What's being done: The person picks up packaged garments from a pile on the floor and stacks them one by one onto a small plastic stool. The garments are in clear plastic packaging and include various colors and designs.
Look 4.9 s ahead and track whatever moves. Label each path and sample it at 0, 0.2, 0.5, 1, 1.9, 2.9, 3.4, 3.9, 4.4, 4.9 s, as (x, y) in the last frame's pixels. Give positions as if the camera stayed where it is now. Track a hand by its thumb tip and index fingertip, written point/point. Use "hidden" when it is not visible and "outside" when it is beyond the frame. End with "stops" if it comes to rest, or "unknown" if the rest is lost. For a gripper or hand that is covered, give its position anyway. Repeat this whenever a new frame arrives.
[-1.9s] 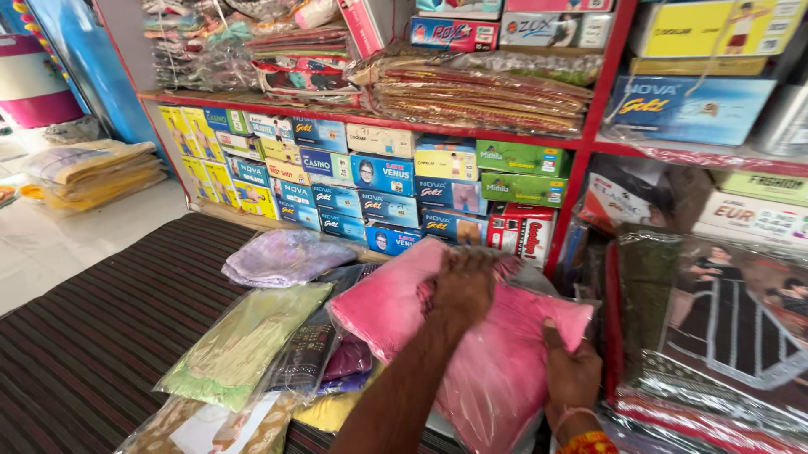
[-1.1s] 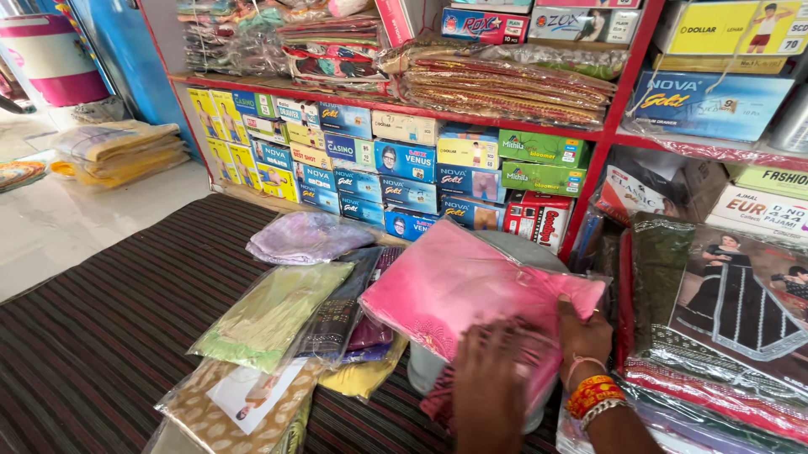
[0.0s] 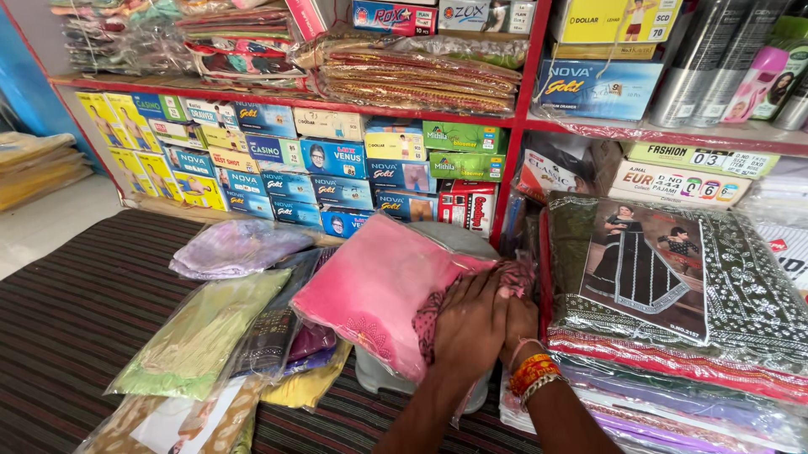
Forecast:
pink garment in clear plastic: (398, 293) (408, 288) (421, 301) (429, 308) (413, 300) (432, 313) (418, 303) (417, 310) (411, 152) (445, 275)
pink and black patterned cloth: (461, 309) (446, 332) (408, 333) (372, 283) (431, 376) (369, 239) (466, 376) (342, 382) (357, 376) (348, 380)
left hand: (503, 291)/(497, 268) (496, 339)/(485, 304) (436, 339)/(424, 306) (408, 265)/(403, 258) (453, 363)/(440, 331) (360, 247)/(354, 233) (466, 397)/(463, 367) (308, 380)/(320, 370) (324, 375)/(335, 363) (311, 374)/(331, 357)
right hand: (506, 289)/(493, 296) (511, 292)/(499, 292) (508, 284)/(507, 300) (502, 283)/(498, 300) (487, 287)/(494, 306) (489, 287)/(492, 305) (485, 284)/(502, 310) (482, 269)/(486, 285) (459, 54)/(481, 62) (412, 301)/(391, 287)

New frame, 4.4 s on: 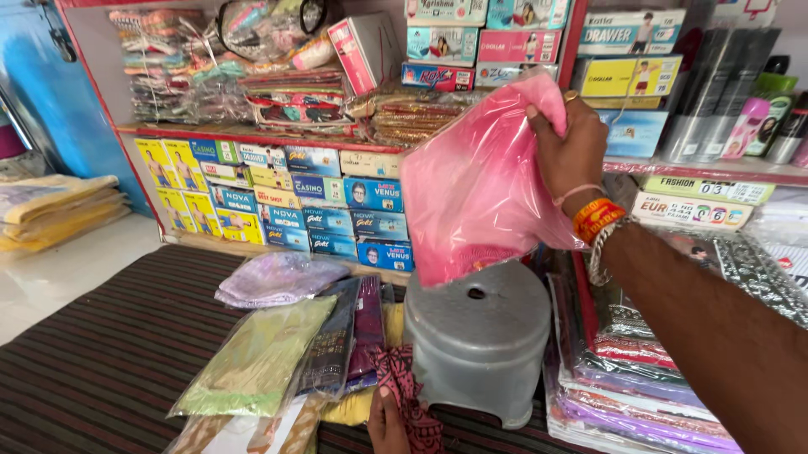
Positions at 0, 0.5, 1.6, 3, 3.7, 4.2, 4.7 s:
pink garment in clear plastic: (486, 183) (504, 289) (497, 328) (491, 326) (513, 317) (465, 327) (583, 319)
pink and black patterned cloth: (407, 397) (401, 400) (451, 283) (366, 441) stops
left hand: (385, 392)/(393, 381) (378, 388)/(393, 373) (467, 282)/(462, 266) (408, 415)/(400, 408) (487, 340)/(462, 327) (431, 283)/(430, 278) (459, 282)/(453, 254)
right hand: (529, 108)/(544, 113) (476, 314)/(454, 302) (482, 284)/(490, 279) (514, 407)/(515, 369) (564, 386)/(569, 353) (580, 390)/(514, 389) (714, 341)/(682, 316)

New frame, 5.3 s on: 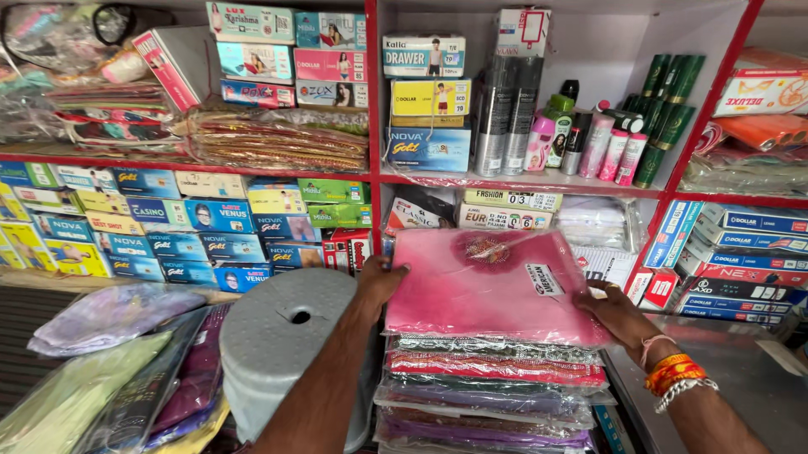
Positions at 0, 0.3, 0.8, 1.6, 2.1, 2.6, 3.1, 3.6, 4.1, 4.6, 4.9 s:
pink garment in clear plastic: (490, 285) (485, 292) (482, 296) (483, 303) (480, 303) (478, 299) (475, 281) stops
navy patterned garment in clear plastic: (145, 397) (145, 397) (145, 397) (145, 397) (145, 397) (145, 397) (145, 397) (145, 397) (145, 397) (131, 394) (125, 387)
left hand: (409, 266)/(391, 261) (403, 270)/(383, 260) (479, 268)/(456, 237) (472, 277)/(450, 251) (471, 278)/(447, 251) (469, 280)/(446, 250) (407, 281)/(392, 256) (252, 341)/(249, 320) (127, 431)/(117, 422) outside/(96, 424) (95, 445)/(84, 416)
right hand: (576, 297)/(587, 284) (548, 289)/(573, 266) (507, 276)/(516, 251) (497, 271)/(503, 259) (494, 276)/(498, 256) (495, 278)/(502, 251) (441, 301)/(454, 268) (262, 387)/(266, 334) (161, 433)/(156, 391) outside/(177, 450) outside/(179, 439)

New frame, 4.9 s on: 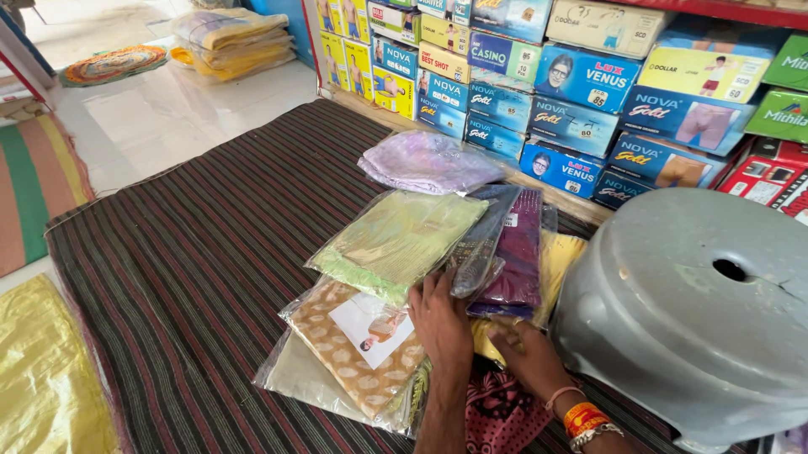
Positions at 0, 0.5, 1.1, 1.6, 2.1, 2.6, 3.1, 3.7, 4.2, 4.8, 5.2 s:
pink and black patterned cloth: (500, 410) (500, 410) (500, 410) (500, 410) (500, 410) (500, 410) (500, 410) (535, 411) (574, 353) (751, 294) (679, 240)
olive fringed garment in clear plastic: (322, 378) (322, 378) (322, 378) (329, 352) (298, 409) (731, 330) (805, 321) (739, 306) (740, 304) (698, 298) (717, 309)
navy patterned garment in clear plastic: (477, 250) (488, 268) (477, 283) stops
left hand: (454, 300)/(450, 266) (523, 318)/(516, 299) (328, 356)/(297, 381) (272, 296)/(279, 307) (386, 208)/(353, 129) (537, 84)/(486, 101) (752, 123)/(704, 86) (554, 354)/(535, 349) (581, 337)/(573, 326) (774, 278)/(750, 234) (758, 221)/(709, 179)
right hand: (491, 335)/(495, 320) (522, 288)/(503, 289) (446, 375)/(440, 373) (397, 366)/(401, 358) (475, 336)/(488, 309) outside outside (719, 332)/(737, 293) (760, 302)/(760, 295) (800, 300)/outside (794, 291)/outside

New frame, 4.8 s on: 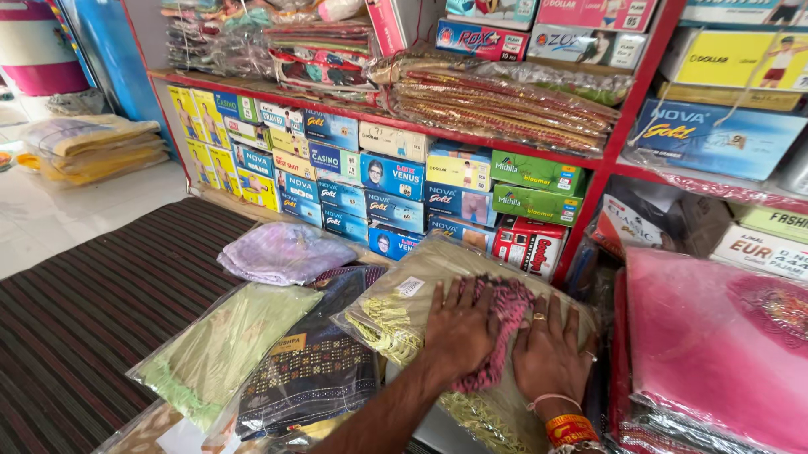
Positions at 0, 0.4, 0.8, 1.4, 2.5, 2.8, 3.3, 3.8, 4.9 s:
pink and black patterned cloth: (495, 330) (455, 296) (435, 286) (503, 399) (436, 446) outside outside stops
olive fringed garment in clear plastic: (467, 340) (477, 347) (477, 349) (467, 334) (461, 342) (467, 333) (421, 383) (693, 362) (800, 346)
left hand: (496, 316)/(485, 286) (492, 275)/(467, 247) (455, 273)/(451, 245) (509, 403)/(503, 368) (405, 423)/(427, 413) (376, 433)/(374, 407) (312, 365)/(373, 390) (488, 327)/(478, 268) (661, 309)/(622, 275)
right hand: (524, 329)/(545, 297) (516, 323)/(537, 294) (504, 326)/(534, 295) (508, 328)/(537, 297) (511, 404)/(523, 341) outside/(510, 379) (564, 410)/(522, 360) outside outside

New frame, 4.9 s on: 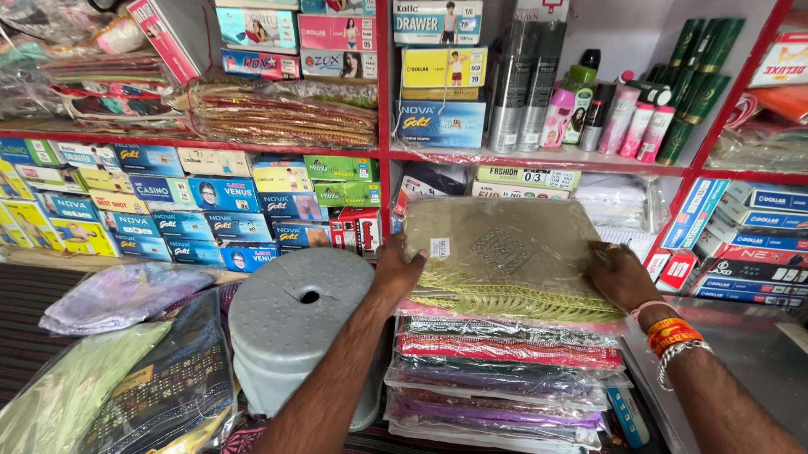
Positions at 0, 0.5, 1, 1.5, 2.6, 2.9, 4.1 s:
olive fringed garment in clear plastic: (505, 256) (507, 259) (508, 258) (511, 269) (515, 272) (515, 277) (503, 245)
left hand: (423, 254)/(400, 236) (424, 251)/(408, 234) (424, 252)/(405, 233) (476, 223)/(456, 203) (470, 225)/(455, 213) (471, 232)/(453, 215) (458, 255)/(450, 232)
right hand: (587, 265)/(592, 244) (567, 261)/(589, 243) (570, 263)/(593, 243) (538, 229)/(543, 204) (535, 230)/(537, 222) (535, 235)/(539, 221) (488, 246)/(496, 230)

